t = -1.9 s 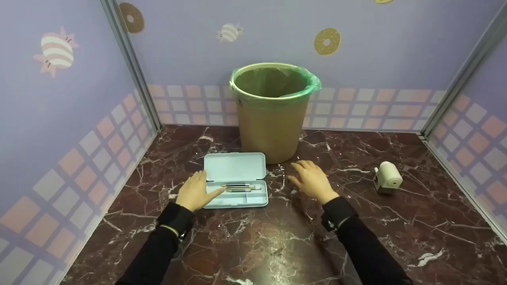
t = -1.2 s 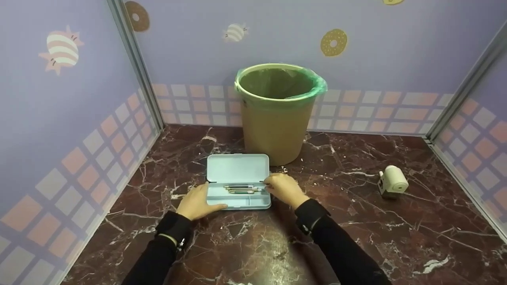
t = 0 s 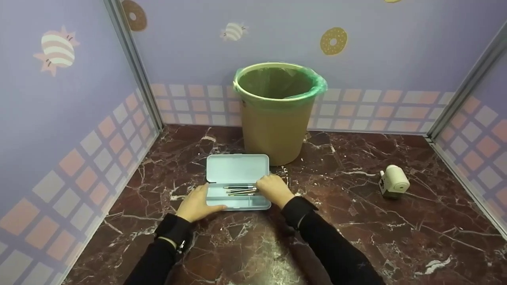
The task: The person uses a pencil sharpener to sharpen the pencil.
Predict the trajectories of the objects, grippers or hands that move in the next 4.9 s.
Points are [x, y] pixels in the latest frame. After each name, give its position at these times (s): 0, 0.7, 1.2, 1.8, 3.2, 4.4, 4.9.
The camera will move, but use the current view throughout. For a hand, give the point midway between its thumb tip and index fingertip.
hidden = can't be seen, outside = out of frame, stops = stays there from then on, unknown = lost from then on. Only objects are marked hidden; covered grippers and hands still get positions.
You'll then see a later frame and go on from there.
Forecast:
yellow wooden pencil: [244, 192] [245, 191] [251, 187] [271, 181] [292, 178] [293, 182] [292, 189]
left hand: [214, 191] [213, 191] [213, 191] [215, 192] [270, 180] [288, 186] [279, 190]
right hand: [259, 186] [258, 190] [265, 187] [278, 187] [294, 191] [294, 193] [299, 186]

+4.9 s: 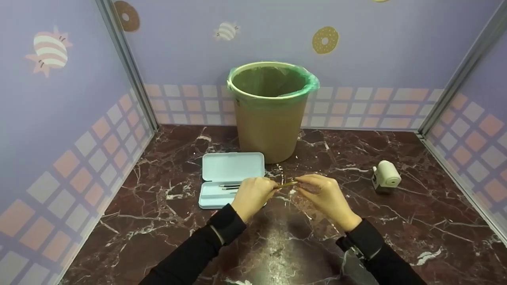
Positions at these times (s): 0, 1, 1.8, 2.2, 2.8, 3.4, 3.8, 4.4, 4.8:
yellow wooden pencil: [286, 185] [282, 191] [285, 195] [281, 197] [277, 196] [277, 196] [278, 198] stops
white hand-crank pencil sharpener: [387, 177] [387, 177] [387, 177] [387, 177] [383, 177] [382, 180] [370, 188] [344, 195] [346, 195]
left hand: [273, 187] [269, 190] [268, 192] [264, 194] [260, 194] [260, 194] [261, 195] stops
right hand: [293, 182] [293, 189] [305, 190] [342, 175] [372, 169] [375, 173] [360, 183] [336, 182] [339, 182]

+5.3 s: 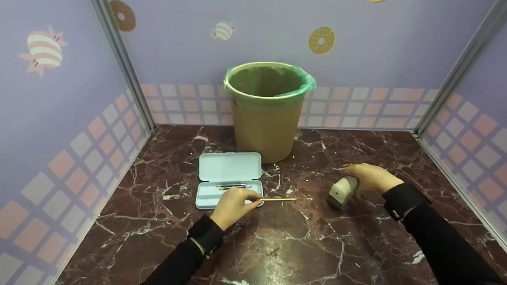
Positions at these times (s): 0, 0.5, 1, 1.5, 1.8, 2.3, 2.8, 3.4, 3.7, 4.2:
white hand-crank pencil sharpener: [342, 193] [342, 193] [329, 199] [311, 209] [307, 210] [304, 211] [298, 211] stops
left hand: [259, 197] [259, 196] [261, 196] [262, 199] [263, 201] [262, 202] [265, 203] [263, 203] [273, 200] [288, 210]
right hand: [346, 181] [342, 184] [333, 195] [316, 205] [311, 208] [307, 208] [302, 207] [297, 206] stops

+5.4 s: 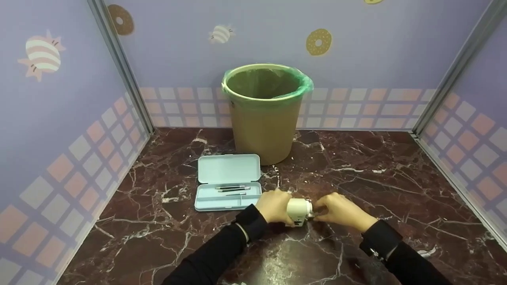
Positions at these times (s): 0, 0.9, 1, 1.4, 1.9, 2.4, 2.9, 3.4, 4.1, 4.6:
right hand: [311, 214] [309, 218] [308, 219] [312, 223] [315, 219] [316, 212] [317, 204] [314, 195] [310, 190] [309, 193]

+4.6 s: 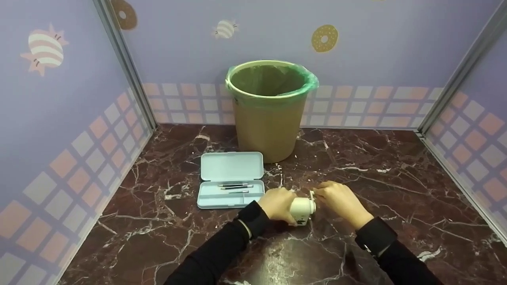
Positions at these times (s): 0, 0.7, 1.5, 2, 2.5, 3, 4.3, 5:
right hand: [312, 192] [313, 211] [313, 219] [313, 222] [316, 224] [320, 217] [320, 202] [317, 190]

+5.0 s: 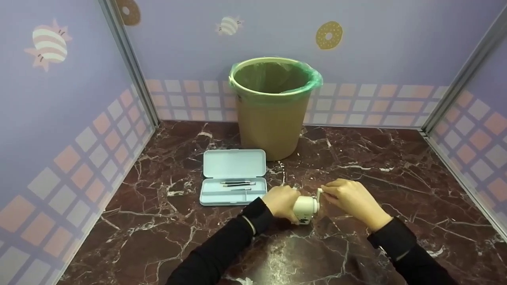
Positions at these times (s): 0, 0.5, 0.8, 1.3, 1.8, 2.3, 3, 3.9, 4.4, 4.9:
right hand: [320, 189] [317, 189] [316, 193] [317, 201] [316, 214] [316, 219] [322, 219] [321, 195] [319, 188] [314, 196]

